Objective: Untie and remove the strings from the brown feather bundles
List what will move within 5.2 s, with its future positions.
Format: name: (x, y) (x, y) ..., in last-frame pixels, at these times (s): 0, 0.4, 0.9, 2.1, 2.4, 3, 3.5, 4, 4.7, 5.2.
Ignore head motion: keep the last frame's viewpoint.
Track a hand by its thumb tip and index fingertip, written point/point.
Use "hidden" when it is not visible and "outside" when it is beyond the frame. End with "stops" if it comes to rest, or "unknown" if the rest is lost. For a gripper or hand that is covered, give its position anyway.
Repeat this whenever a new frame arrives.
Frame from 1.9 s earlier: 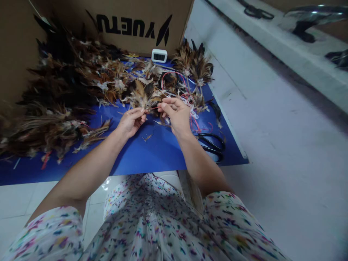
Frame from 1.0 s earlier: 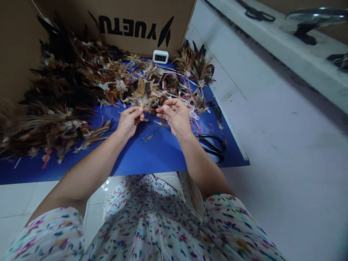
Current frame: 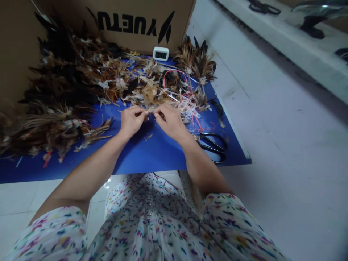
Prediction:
brown feather bundle: (149, 101) (150, 105) (154, 114) (148, 100) (152, 100) (155, 97) (156, 97) (159, 94) (156, 99) (152, 100)
left hand: (147, 112)/(148, 117) (149, 117)/(152, 121) (156, 123)/(158, 126) (147, 112)/(149, 115) (147, 112)/(149, 117) (151, 115)/(151, 120) (149, 110)/(150, 113) (142, 108)/(138, 105) (154, 113)/(151, 111) (154, 112)/(150, 111)
right hand: (156, 114)/(154, 117) (155, 109)/(153, 112) (153, 111)/(155, 115) (150, 113)/(150, 115) (150, 112)/(150, 115) (152, 110)/(153, 113) (153, 109)/(157, 111) (155, 108)/(159, 110) (152, 109)/(158, 112) (149, 111)/(157, 114)

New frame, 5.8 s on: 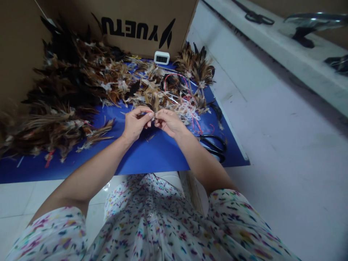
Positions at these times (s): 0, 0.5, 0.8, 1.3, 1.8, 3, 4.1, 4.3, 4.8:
brown feather bundle: (152, 106) (150, 111) (150, 113) (152, 116) (153, 117) (154, 119) (154, 121) stops
left hand: (156, 114)/(152, 114) (155, 112)/(150, 112) (154, 112)/(149, 112) (157, 114)/(151, 114) (159, 117)/(150, 115) (163, 123)/(155, 121) (163, 125)/(156, 125) (163, 123)/(155, 123) (162, 121)/(155, 120)
right hand: (151, 113)/(157, 116) (152, 116)/(157, 117) (153, 114)/(157, 115) (157, 114)/(155, 115) (158, 113)/(159, 109) (159, 116)/(156, 116) (157, 120)/(153, 117) (158, 112)/(157, 110) (159, 121)/(154, 119)

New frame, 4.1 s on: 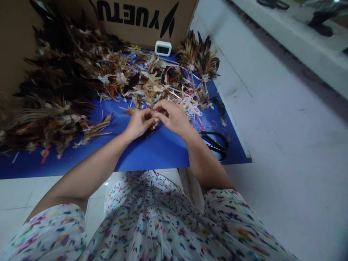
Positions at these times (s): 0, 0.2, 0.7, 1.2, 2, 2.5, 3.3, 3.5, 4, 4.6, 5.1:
brown feather bundle: (153, 116) (154, 116) (156, 118) (155, 118) (152, 116) (153, 115) (153, 121) stops
left hand: (163, 121)/(155, 120) (163, 118)/(155, 118) (162, 116)/(155, 115) (162, 117)/(154, 115) (157, 113)/(149, 113) (157, 112)/(148, 112) (155, 114)/(146, 111) (154, 113)/(145, 110) (153, 114)/(144, 108) stops
right hand: (157, 115)/(152, 112) (158, 107)/(157, 105) (159, 116)/(154, 114) (157, 112)/(157, 116) (154, 113)/(154, 117) (156, 111)/(155, 116) (156, 115)/(152, 112) (154, 114)/(153, 113) (152, 115)/(153, 117) stops

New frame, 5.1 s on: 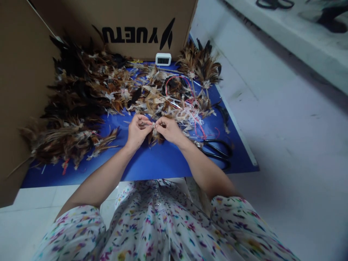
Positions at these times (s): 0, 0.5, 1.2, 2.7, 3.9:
left hand: (155, 126)/(145, 119) (154, 124)/(143, 119) (154, 124)/(142, 119) (157, 122)/(152, 127) (155, 123)/(153, 122)
right hand: (154, 126)/(156, 128) (158, 125)/(158, 126) (163, 123)/(161, 125) stops

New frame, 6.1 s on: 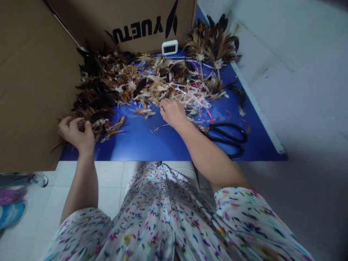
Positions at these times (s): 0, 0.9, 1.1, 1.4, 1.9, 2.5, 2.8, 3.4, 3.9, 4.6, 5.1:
large black-handled scissors: (219, 136) (219, 136) (219, 136) (219, 136) (208, 127) (215, 128) (220, 128) (225, 124) stops
left hand: (89, 121)/(86, 119) (167, 119)/(166, 105) (168, 122)/(168, 110) (164, 117)/(164, 109) (164, 113)/(164, 102) (167, 115)/(167, 104) (169, 121)/(172, 108) (164, 111)/(166, 105) (161, 108)/(163, 107) stops
right hand: (164, 108)/(159, 108) (170, 96)/(167, 97) (164, 98)/(161, 97) (155, 108)/(155, 100) (210, 130)/(214, 121) (225, 130)/(221, 123) (234, 128)/(228, 121) (232, 117)/(229, 113) (186, 114)/(187, 113) (181, 95)/(179, 90) (176, 97)/(173, 100)

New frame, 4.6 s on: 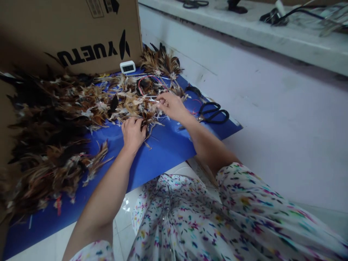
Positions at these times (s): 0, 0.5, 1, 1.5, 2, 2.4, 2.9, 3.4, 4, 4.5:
left hand: (145, 126)/(144, 121) (144, 124)/(144, 121) (146, 118)/(142, 114) (143, 118)/(144, 122) (147, 118)/(147, 122) (151, 121)/(150, 126) (146, 117)/(143, 123) (146, 117)/(140, 122) (146, 117)/(141, 123) (148, 120)/(144, 124)
right hand: (159, 105)/(155, 101) (155, 108)/(153, 111) (153, 109)/(152, 106) (149, 119)/(148, 120) (150, 114)/(152, 114) (148, 120)/(150, 119) (155, 114)/(157, 115) (159, 124)/(160, 125) (149, 114)/(153, 114) (146, 119)/(149, 117)

